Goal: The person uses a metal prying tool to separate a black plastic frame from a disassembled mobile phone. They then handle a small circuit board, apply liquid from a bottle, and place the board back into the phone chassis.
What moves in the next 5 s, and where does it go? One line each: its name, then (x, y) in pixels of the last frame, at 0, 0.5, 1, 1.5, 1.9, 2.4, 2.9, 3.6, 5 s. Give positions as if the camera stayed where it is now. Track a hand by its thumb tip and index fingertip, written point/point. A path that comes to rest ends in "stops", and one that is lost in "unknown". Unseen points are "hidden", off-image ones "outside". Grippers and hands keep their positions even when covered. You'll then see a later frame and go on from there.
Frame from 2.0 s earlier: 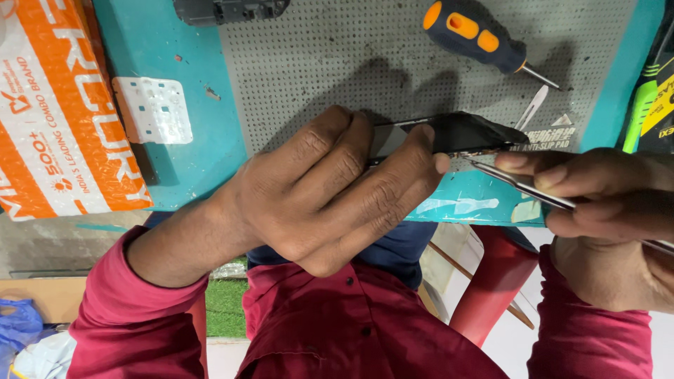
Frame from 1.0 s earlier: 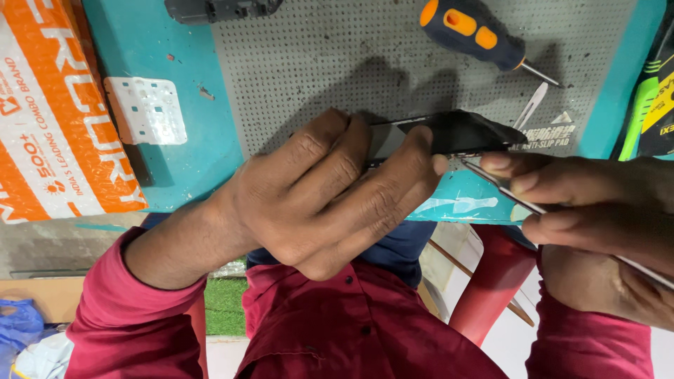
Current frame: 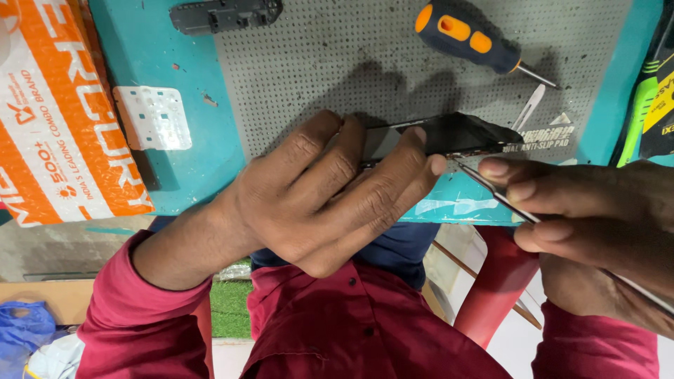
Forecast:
phone chassis with black frame: (414, 141) (411, 140) (413, 140) (409, 142) (410, 138) (409, 140) (411, 145) (405, 145) (384, 146)
metal tweezers (prying tool): (561, 235) (556, 241) (521, 275) (560, 237) (556, 237) (647, 132) (571, 30) (567, 53) (567, 53)
black and orange screwdriver: (472, 38) (472, 38) (472, 38) (472, 38) (472, 38) (472, 38) (487, 33) (486, 25) (486, 25)
left hand: (392, 150)/(427, 142) (394, 152)/(424, 141) (393, 149)/(421, 136) (389, 150)/(418, 141) (391, 155)/(414, 142) (399, 159)/(417, 144) (400, 160)/(425, 142) (391, 165)/(427, 143) (372, 184)/(406, 151)
right hand: (566, 247)/(542, 221) (535, 240)/(516, 219) (500, 258)/(496, 239) (559, 240)/(527, 212) (550, 268)/(527, 241) (609, 131)/(607, 124) (549, 68)/(573, 70) (500, 206)/(492, 165) (474, 223)/(444, 177)

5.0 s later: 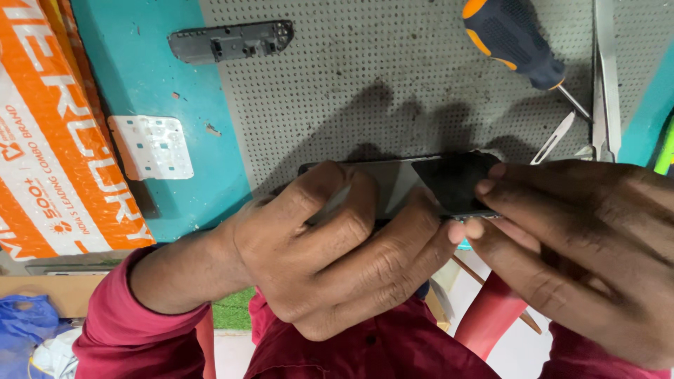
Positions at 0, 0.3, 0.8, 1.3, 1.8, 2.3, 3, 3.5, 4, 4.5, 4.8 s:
phone chassis with black frame: (405, 189) (401, 189) (406, 192) (422, 194) (421, 197) stops
metal tweezers (prying tool): (606, 84) (606, 84) (606, 84) (606, 63) (671, 144) (638, 162) (606, 290) (587, 296) (578, 290) (578, 289) (572, 293)
left hand: (394, 238)/(435, 209) (401, 236)/(433, 209) (403, 240)/(430, 214) (414, 238)/(445, 216) (415, 236)/(442, 212) (417, 237)/(440, 214) (417, 234)/(436, 210) (411, 228)/(435, 211) (414, 225)/(438, 209) (414, 225)/(434, 210) (414, 236)/(434, 210)
right hand: (499, 273)/(469, 225) (480, 265)/(456, 221) (519, 267)/(486, 215) (611, 109)/(635, 85) (632, 127)/(673, 96) (546, 180)/(553, 123) (579, 283)/(601, 242) (568, 304)/(597, 275) (555, 318)/(589, 298) (547, 311)/(582, 301) (545, 314)/(586, 305)

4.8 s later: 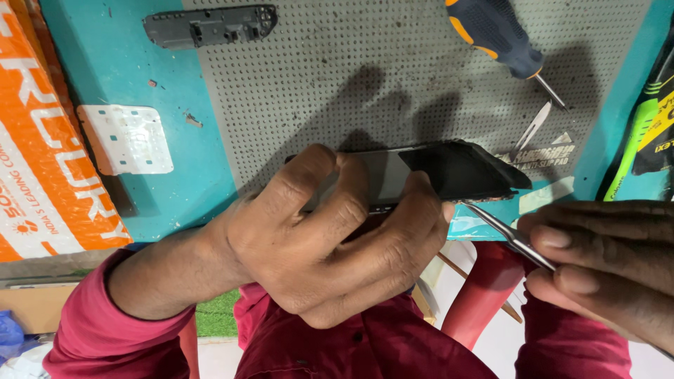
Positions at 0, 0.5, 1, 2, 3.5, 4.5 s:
phone chassis with black frame: (404, 176) (406, 175) (422, 177) (407, 174) stops
metal tweezers (prying tool): (558, 271) (568, 258) (587, 247) (567, 258) (573, 270) (563, 283)
left hand: (403, 218)/(422, 190) (401, 221)/(420, 192) (409, 183)/(425, 173) (401, 191)/(406, 172) (400, 190)/(422, 178) (406, 187)/(404, 171)
right hand: (531, 294)/(573, 281) (539, 290)/(581, 281) (529, 265)/(577, 259) (541, 258)/(572, 251) (572, 280)/(556, 225) (526, 297)/(537, 261)

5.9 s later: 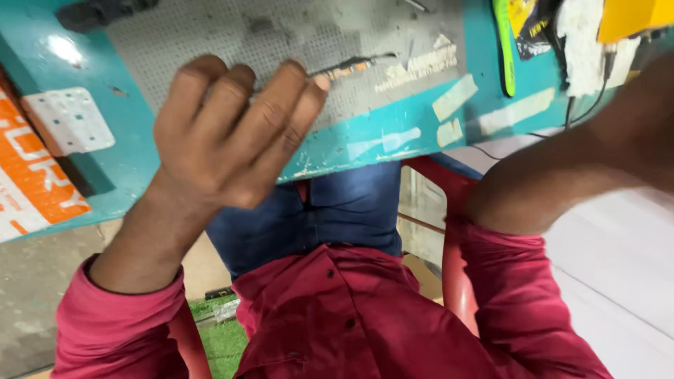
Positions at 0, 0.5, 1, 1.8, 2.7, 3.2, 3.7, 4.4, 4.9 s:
phone chassis with black frame: (300, 79) hidden hidden (300, 84) (318, 71) (316, 70) (314, 69) (312, 69) (314, 64)
right hand: (468, 123)/(467, 107) (528, 126)/(527, 119) (568, 101)/(556, 100) (491, 11)/outside (372, 62)/(416, 31) (370, 60)/(387, 54) (379, 53)/(378, 58) (374, 49)/(394, 22) (384, 42)/(401, 26)

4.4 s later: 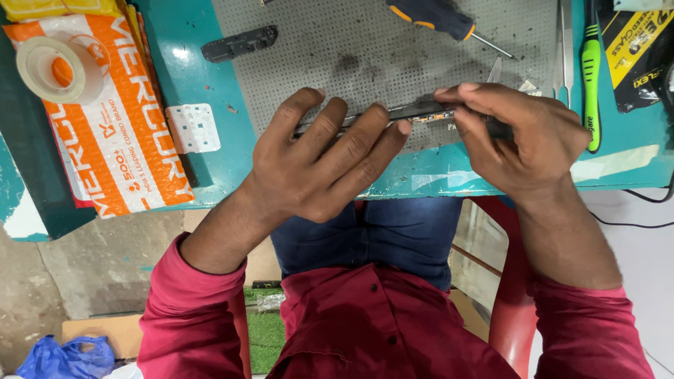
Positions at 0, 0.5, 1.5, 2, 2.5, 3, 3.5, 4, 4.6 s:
phone chassis with black frame: (390, 114) (392, 111) (444, 60) (446, 67) (449, 79) (437, 104) (430, 112) (409, 119) (403, 114)
left hand: (391, 134)/(397, 119) (386, 123)/(386, 97) (380, 121)/(371, 96) (385, 128)/(372, 107) (388, 134)/(371, 116) (376, 127)/(372, 111) (380, 138)/(387, 121) (377, 131)/(383, 114) (361, 123)/(380, 110)
right hand: (448, 101)/(468, 84) (458, 97)/(475, 87) (474, 102)/(463, 102) (478, 108)/(470, 103) (471, 124)/(472, 116) (477, 106)/(478, 89) (499, 98)/(512, 23) (445, 112)/(456, 94) (435, 129)/(471, 71)

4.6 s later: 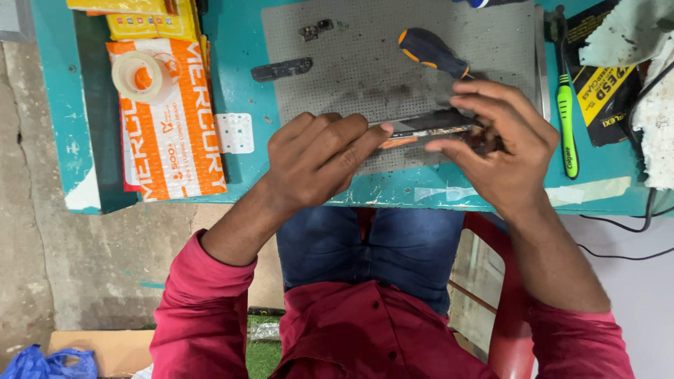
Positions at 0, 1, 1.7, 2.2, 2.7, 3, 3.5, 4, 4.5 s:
phone chassis with black frame: (402, 131) (406, 132) (428, 131) (427, 133) (420, 134) (418, 140) (429, 131) (433, 131) (400, 94)
left hand: (369, 135)/(385, 123) (364, 139)/(385, 127) (399, 192)/(373, 107) (389, 182)/(369, 106) (384, 179)/(366, 122) (389, 193)/(365, 114) (348, 130)/(350, 125) (363, 130)/(358, 130) (381, 177)/(391, 163)
right hand: (428, 147)/(457, 102) (435, 143)/(464, 118) (483, 142)/(489, 156) (481, 140)/(486, 156) (483, 125)/(487, 138) (491, 120)/(495, 134) (483, 116)/(493, 105) (493, 109)/(502, 98) (413, 173)/(443, 98)

